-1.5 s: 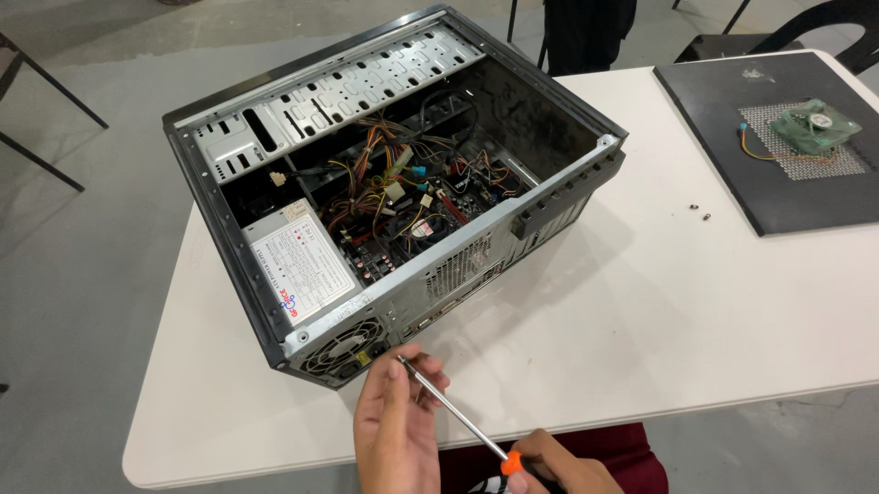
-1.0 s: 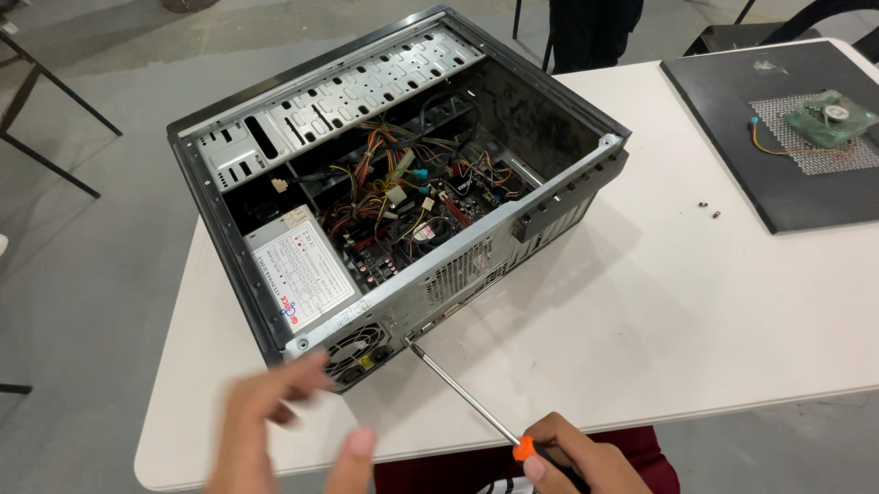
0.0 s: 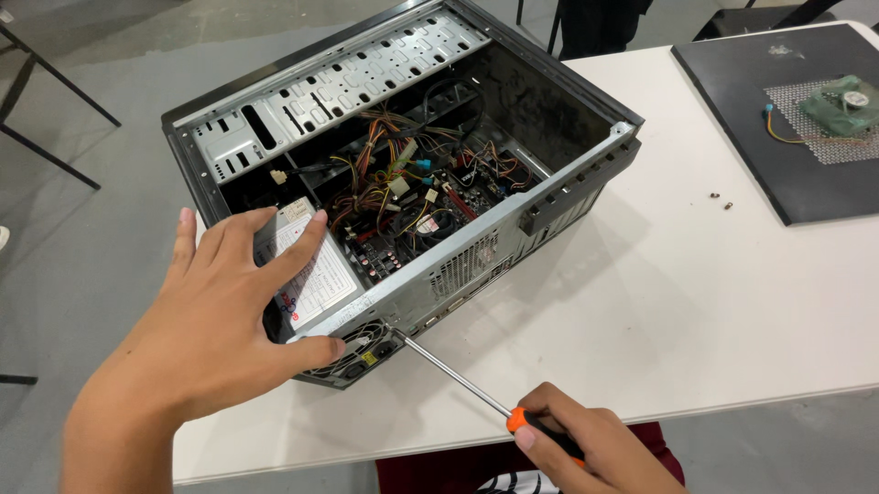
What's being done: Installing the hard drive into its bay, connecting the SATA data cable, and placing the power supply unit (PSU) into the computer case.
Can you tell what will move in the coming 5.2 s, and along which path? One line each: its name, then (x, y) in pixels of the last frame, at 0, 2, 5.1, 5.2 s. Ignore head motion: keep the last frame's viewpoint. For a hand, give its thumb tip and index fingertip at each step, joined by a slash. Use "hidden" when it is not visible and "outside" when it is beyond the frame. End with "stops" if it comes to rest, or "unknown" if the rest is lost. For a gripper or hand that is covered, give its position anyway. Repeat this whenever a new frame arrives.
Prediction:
left hand: (338, 350)/(326, 226) (339, 354)/(328, 230) (356, 348)/(318, 212) (355, 348)/(317, 213)
right hand: (519, 433)/(524, 444) (521, 409)/(512, 474) outside outside/(589, 478)

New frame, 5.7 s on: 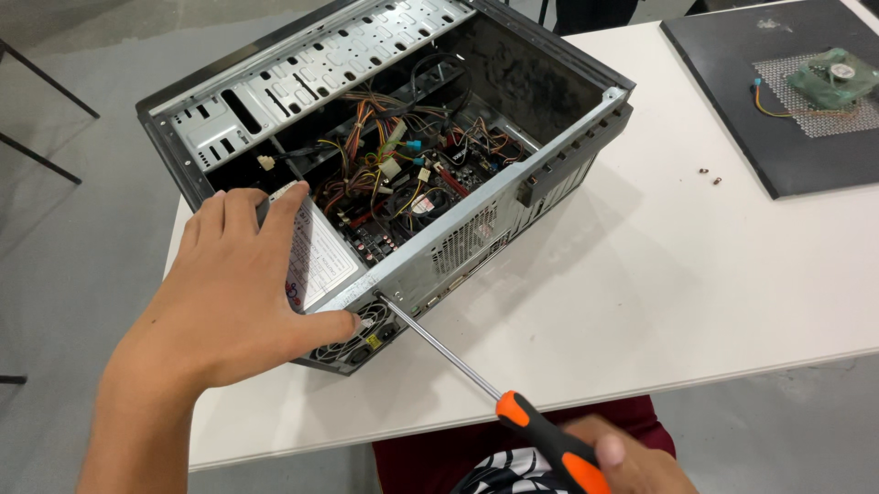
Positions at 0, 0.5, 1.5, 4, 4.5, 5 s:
orange and black screwdriver: (508, 406) (512, 407) (529, 395) (512, 401) (516, 396) (522, 390)
right hand: (609, 455)/(563, 447) (606, 439)/(571, 466) (659, 433)/(572, 432) (558, 487)/(576, 444) unknown

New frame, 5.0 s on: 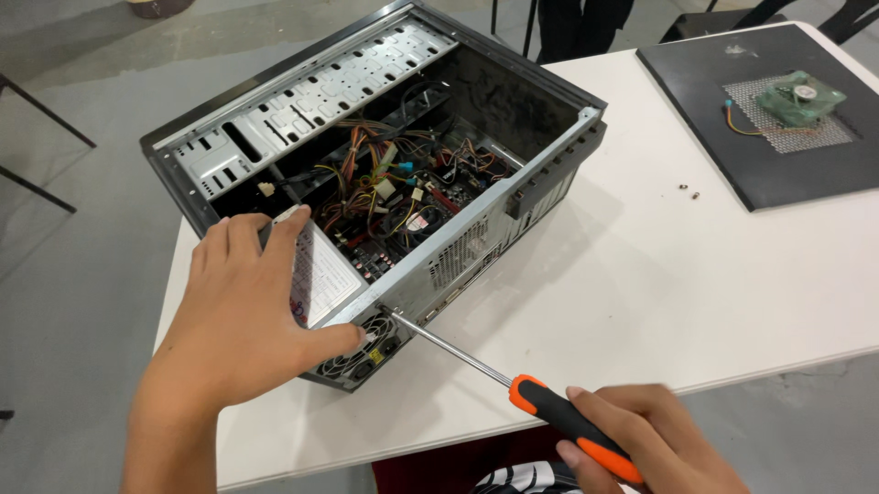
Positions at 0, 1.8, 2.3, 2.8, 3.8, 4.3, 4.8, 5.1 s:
orange and black screwdriver: (522, 391) (507, 412) (488, 433) (500, 422) (497, 425) (496, 439) (495, 449) (479, 437)
right hand: (573, 445)/(568, 399) (579, 469)/(560, 466) (533, 478)/(503, 476) outside/(538, 452) (528, 491)/(518, 485) unknown

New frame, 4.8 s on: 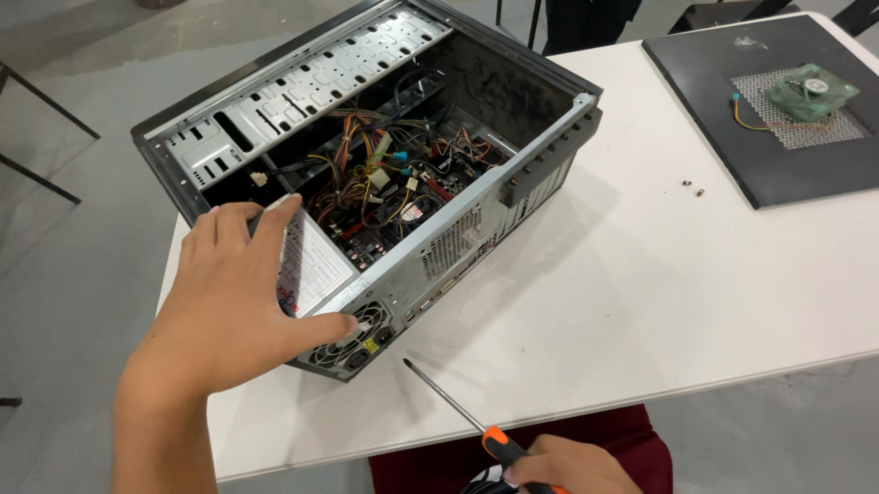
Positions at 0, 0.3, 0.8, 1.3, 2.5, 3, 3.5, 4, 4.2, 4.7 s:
orange and black screwdriver: (492, 438) (475, 425) (463, 431) (465, 434) (468, 428) (465, 427) (471, 419) (470, 419) (452, 443) (466, 428)
right hand: outside (502, 490)/(490, 475) (489, 491)/(478, 479) outside/(480, 482) outside/(479, 478) outside/(476, 477) (488, 490)/(480, 471) (486, 487)/(478, 470) outside/(469, 486) outside/(477, 481)

